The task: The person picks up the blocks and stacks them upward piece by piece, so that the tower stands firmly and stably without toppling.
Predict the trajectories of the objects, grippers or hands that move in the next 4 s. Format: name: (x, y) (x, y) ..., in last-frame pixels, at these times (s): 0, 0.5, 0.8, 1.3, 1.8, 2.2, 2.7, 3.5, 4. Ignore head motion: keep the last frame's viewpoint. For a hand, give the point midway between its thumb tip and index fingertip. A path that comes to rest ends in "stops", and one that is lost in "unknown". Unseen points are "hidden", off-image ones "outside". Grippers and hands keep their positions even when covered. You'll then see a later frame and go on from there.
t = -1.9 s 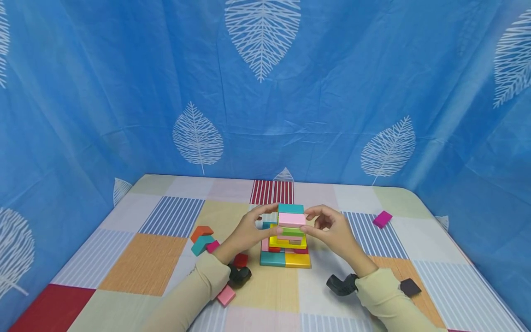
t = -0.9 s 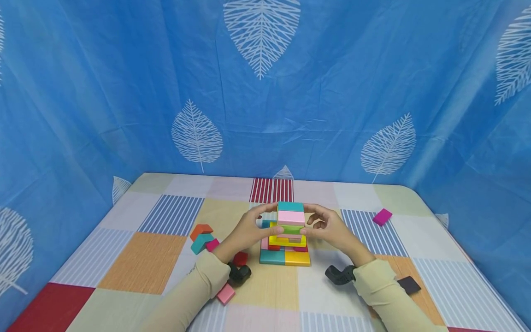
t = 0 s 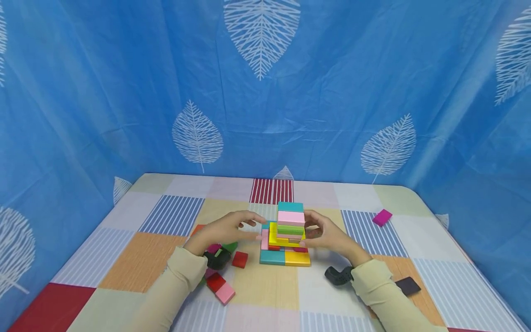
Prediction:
small red block: (240, 259) (240, 259) (241, 258) (253, 228) (273, 202) (282, 202) stops
left hand: (266, 232) (242, 263) (241, 264) (254, 233) (274, 204) (284, 203) (286, 204) (256, 226) (233, 243)

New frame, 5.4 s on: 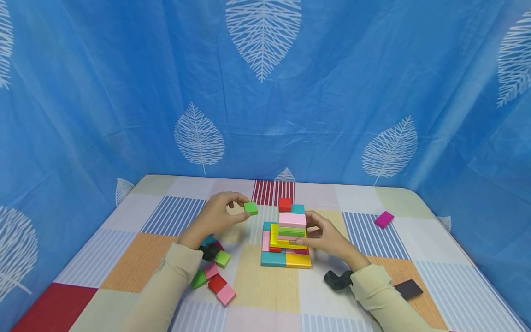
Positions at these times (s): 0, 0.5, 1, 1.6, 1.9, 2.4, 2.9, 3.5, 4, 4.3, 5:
small green block: (251, 208) (285, 195) (301, 203) stops
small lime block: (222, 259) (222, 259) (222, 259) (222, 259) (222, 259) (222, 259) (222, 259) (225, 257) (232, 248) (250, 227) (277, 215)
left hand: (251, 211) (285, 196) (301, 206) (298, 208) (294, 205) (260, 211) (234, 252) (230, 261) (234, 253) (251, 230) (276, 217)

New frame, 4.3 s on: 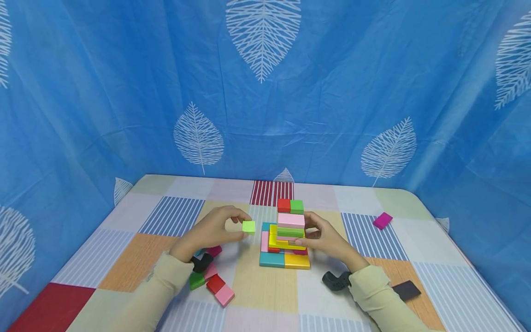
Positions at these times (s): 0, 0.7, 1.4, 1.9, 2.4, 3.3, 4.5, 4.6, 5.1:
small lime block: (249, 227) (276, 215) (284, 216) stops
small pink block: (225, 295) (225, 295) (225, 295) (225, 295) (225, 295) (225, 294) (256, 238) (257, 233) (274, 216)
left hand: (249, 230) (275, 217) (283, 217) (279, 216) (249, 254) (226, 299) (258, 241) (260, 235) (277, 218)

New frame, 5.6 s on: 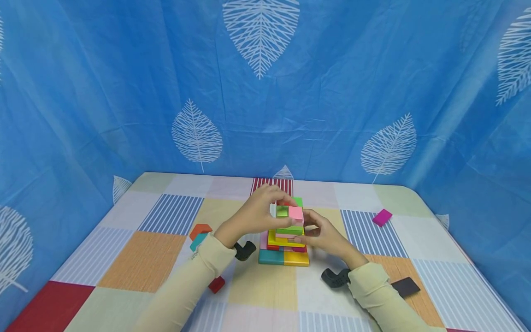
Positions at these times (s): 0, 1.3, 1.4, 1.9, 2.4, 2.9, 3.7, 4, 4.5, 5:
small magenta block: (211, 244) (211, 244) (211, 244) (211, 244) (211, 244) (211, 244) (211, 244) (214, 245) (233, 221) (265, 197)
left hand: (297, 215) (284, 204) (281, 204) (280, 207) (281, 207) (261, 219) (213, 248) (214, 250) (235, 225) (266, 199)
right hand: (296, 227) (299, 221) (302, 215) (304, 209) (303, 210) (300, 220) (298, 225) stops

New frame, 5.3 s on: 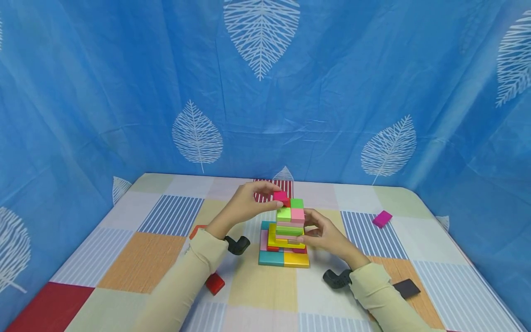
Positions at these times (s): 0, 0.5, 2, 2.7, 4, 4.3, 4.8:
small red block: (215, 284) (215, 284) (215, 284) (220, 277) (282, 192) (297, 195) (299, 200)
left hand: (282, 199) (286, 201) (223, 275) (221, 284) (286, 194) (300, 197) (302, 202)

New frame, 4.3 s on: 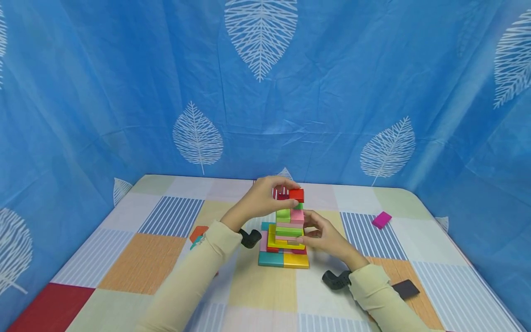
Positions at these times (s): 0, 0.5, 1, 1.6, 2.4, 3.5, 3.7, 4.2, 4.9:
small pink block: (210, 269) (210, 269) (210, 269) (210, 269) (210, 268) (245, 237) (255, 222) (275, 211) (283, 210)
left hand: (300, 198) (301, 203) (299, 203) (259, 203) (215, 273) (244, 242) (255, 225) (273, 213) (280, 210)

